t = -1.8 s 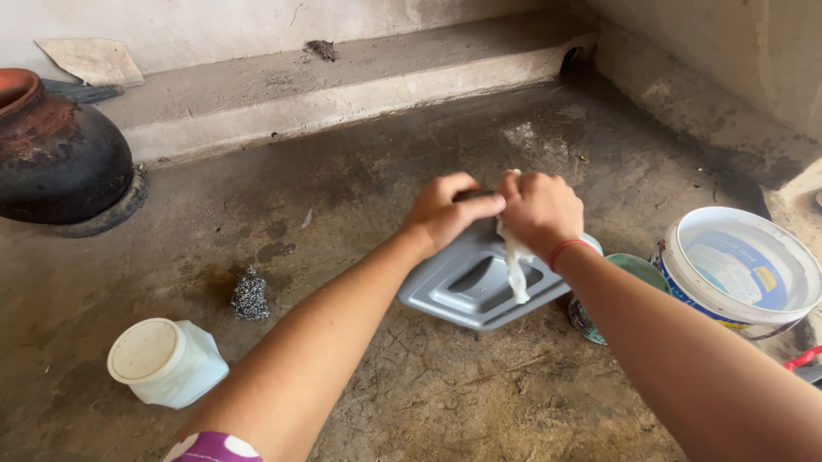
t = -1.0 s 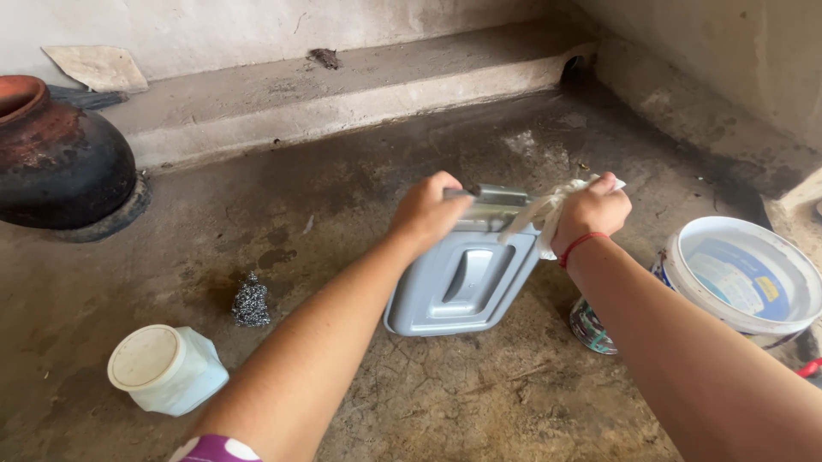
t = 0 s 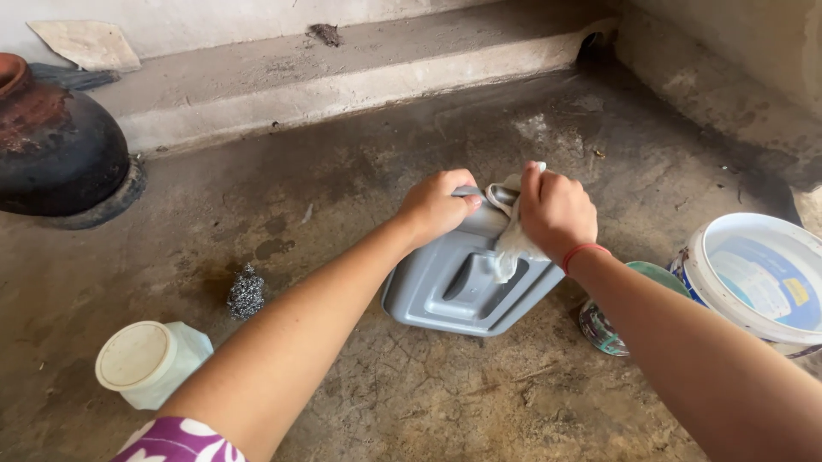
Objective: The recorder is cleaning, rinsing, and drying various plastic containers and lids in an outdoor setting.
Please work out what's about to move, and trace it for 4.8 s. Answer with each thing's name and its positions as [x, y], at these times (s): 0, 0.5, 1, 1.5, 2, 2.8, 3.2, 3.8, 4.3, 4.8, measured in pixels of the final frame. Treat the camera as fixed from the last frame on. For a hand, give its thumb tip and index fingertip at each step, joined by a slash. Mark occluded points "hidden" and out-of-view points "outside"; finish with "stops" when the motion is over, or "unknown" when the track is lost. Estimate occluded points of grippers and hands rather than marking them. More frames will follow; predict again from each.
gray plastic container with lid: [478, 267] [478, 267] [480, 279] [485, 273] [482, 276] [487, 262] [487, 261] [500, 270] stops
white cloth: [512, 237] [513, 229] [496, 256] [571, 194] [481, 240] [532, 204] [547, 208] [502, 253] [523, 252] [488, 246]
left hand: [478, 201]/[474, 196] [482, 197]/[478, 189] [473, 217]/[471, 210] [473, 219]/[467, 216] [452, 225]/[467, 209] [453, 215]/[461, 196] [453, 215]/[462, 198] [466, 220]/[478, 205] [463, 226]/[476, 217] [451, 222]/[466, 210]
right hand: [530, 166]/[532, 199] [541, 161]/[539, 196] [515, 175]/[520, 212] [631, 141]/[620, 161] [462, 214]/[484, 174] [569, 174]/[556, 159] [567, 150]/[563, 170] [506, 170]/[520, 207] [519, 174]/[535, 222] [510, 166]/[520, 207]

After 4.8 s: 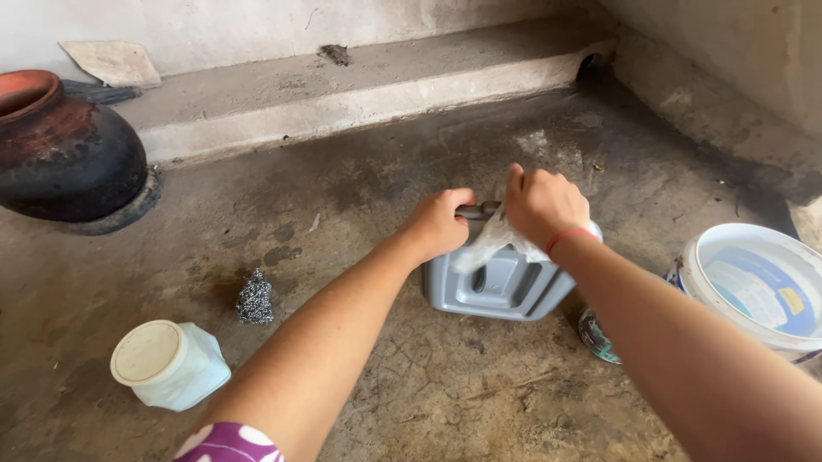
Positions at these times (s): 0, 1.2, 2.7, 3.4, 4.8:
gray plastic container with lid: [505, 267] [504, 266] [546, 266] [530, 254] [505, 255]
white cloth: [495, 241] [503, 253] [619, 231] [592, 210] [586, 230]
left hand: [459, 218]/[473, 207] [460, 222]/[473, 213] [497, 215]/[511, 201] [466, 184]/[461, 214] [436, 183]/[436, 212]
right hand: [515, 165]/[525, 205] [490, 193]/[505, 206] [550, 174]/[550, 198] [492, 171]/[502, 203] [586, 173]/[561, 199]

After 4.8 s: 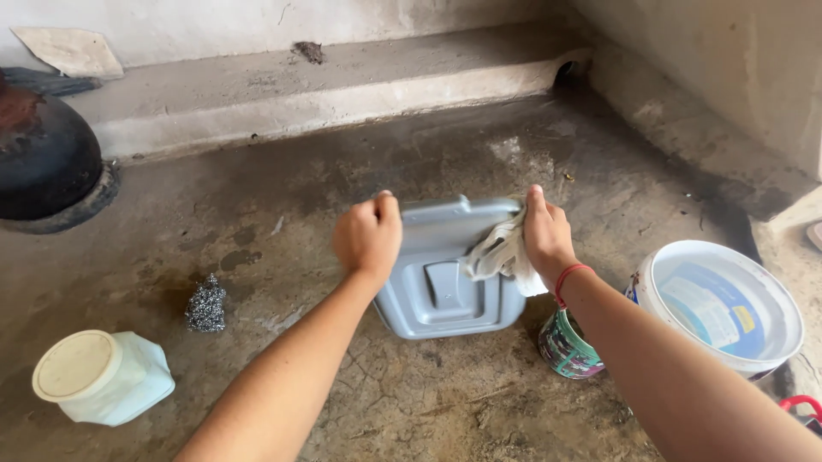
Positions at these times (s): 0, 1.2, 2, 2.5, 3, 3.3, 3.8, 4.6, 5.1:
gray plastic container with lid: [450, 269] [415, 290] [406, 295] [414, 299] stops
white cloth: [506, 254] [424, 242] [409, 266] [427, 276] stops
green printed can: [570, 344] [570, 344] [570, 344] [570, 344] [573, 309] [543, 281] [558, 225] [645, 234] [547, 221]
left hand: [385, 192]/[387, 222] [395, 247]/[376, 254] [386, 279]/[369, 254] [428, 272]/[431, 246] [470, 294]/[479, 278] [446, 295]/[456, 279] [514, 212]/[499, 216] [602, 219]/[575, 213] [514, 206]/[475, 226]
right hand: [538, 187]/[517, 211] [453, 195]/[461, 207] [421, 262]/[433, 244] [515, 258]/[528, 238] [546, 294]/[557, 264] [536, 272]/[548, 238] [595, 219]/[592, 202] [695, 235]/[693, 222] [599, 241]/[626, 223]

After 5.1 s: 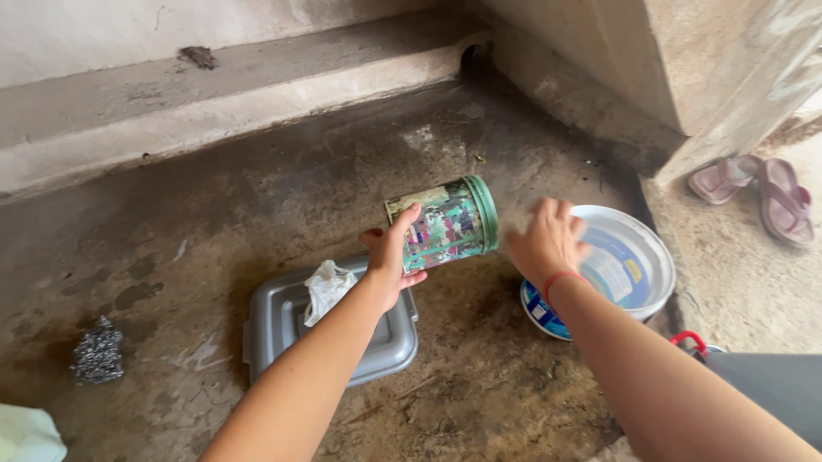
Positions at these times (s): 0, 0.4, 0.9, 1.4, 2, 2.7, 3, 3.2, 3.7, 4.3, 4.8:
green printed can: [443, 225] [401, 228] [372, 237] [322, 246] [269, 248] outside outside outside outside outside outside
white bucket with blue label: [604, 271] [582, 266] [513, 259] [503, 271] stops
left hand: [416, 209]/[387, 231] [380, 216]/[351, 240] [342, 227]/[323, 254] [285, 250]/[311, 271] [250, 277]/[254, 283] outside outside outside outside outside outside
right hand: [510, 233]/[534, 211] [528, 276]/[536, 276] [455, 257]/[463, 245] [333, 222]/[353, 220] [271, 240]/[305, 225] outside outside outside outside outside outside

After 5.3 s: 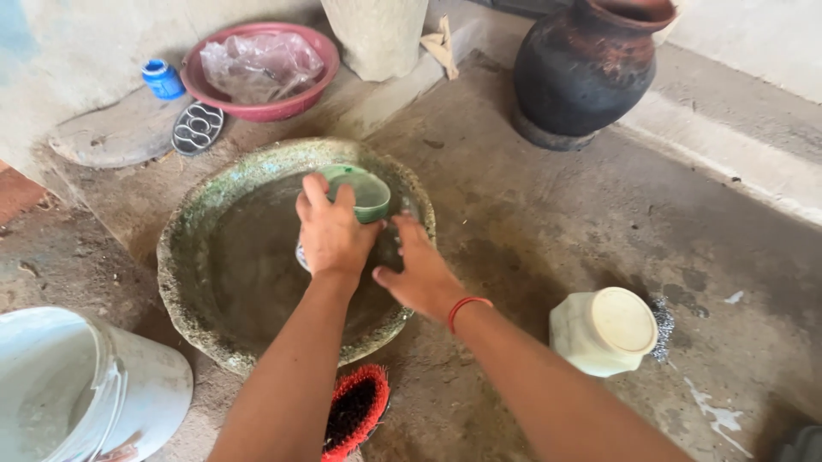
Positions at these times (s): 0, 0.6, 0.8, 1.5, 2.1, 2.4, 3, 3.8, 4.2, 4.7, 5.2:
green printed can: [347, 216] [484, 199] [571, 245] outside outside outside outside outside outside [775, 336] [472, 209]
left hand: [380, 225]/[352, 197] [514, 226]/[488, 184] [597, 261]/[570, 216] outside outside outside outside outside outside [747, 347]/[742, 299] [466, 218]/[478, 181]
right hand: [376, 274]/[396, 216] [529, 258]/[544, 178] [610, 281]/[633, 191] outside outside outside outside outside outside [806, 344]/[820, 300] [505, 202]/[507, 193]

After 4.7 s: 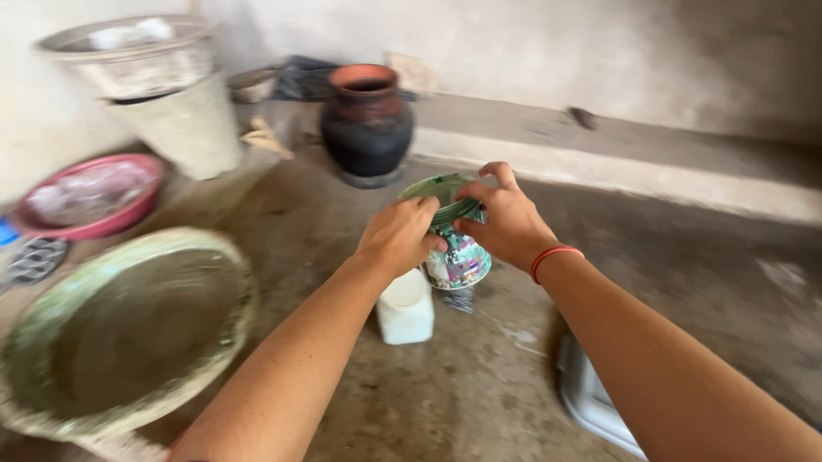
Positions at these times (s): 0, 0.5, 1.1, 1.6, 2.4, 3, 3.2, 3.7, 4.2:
green printed can: [450, 234] [247, 219] [173, 300] [203, 306] [197, 238] [364, 204] [444, 213] [614, 265] [758, 345]
left hand: [444, 247]/[429, 219] [239, 226]/[232, 198] [200, 315]/[158, 264] [223, 324]/[196, 268] [215, 258]/[175, 228] [373, 219]/[348, 187] [452, 218]/[433, 195] [636, 275]/[598, 207] [701, 341]/[652, 282]
right hand: [457, 231]/[458, 203] [272, 209]/[277, 203] [209, 279]/[214, 287] [227, 291]/[247, 293] [200, 253]/[208, 241] [368, 214]/[376, 204] [450, 217]/[461, 218] [612, 256]/[630, 264] outside/[810, 356]

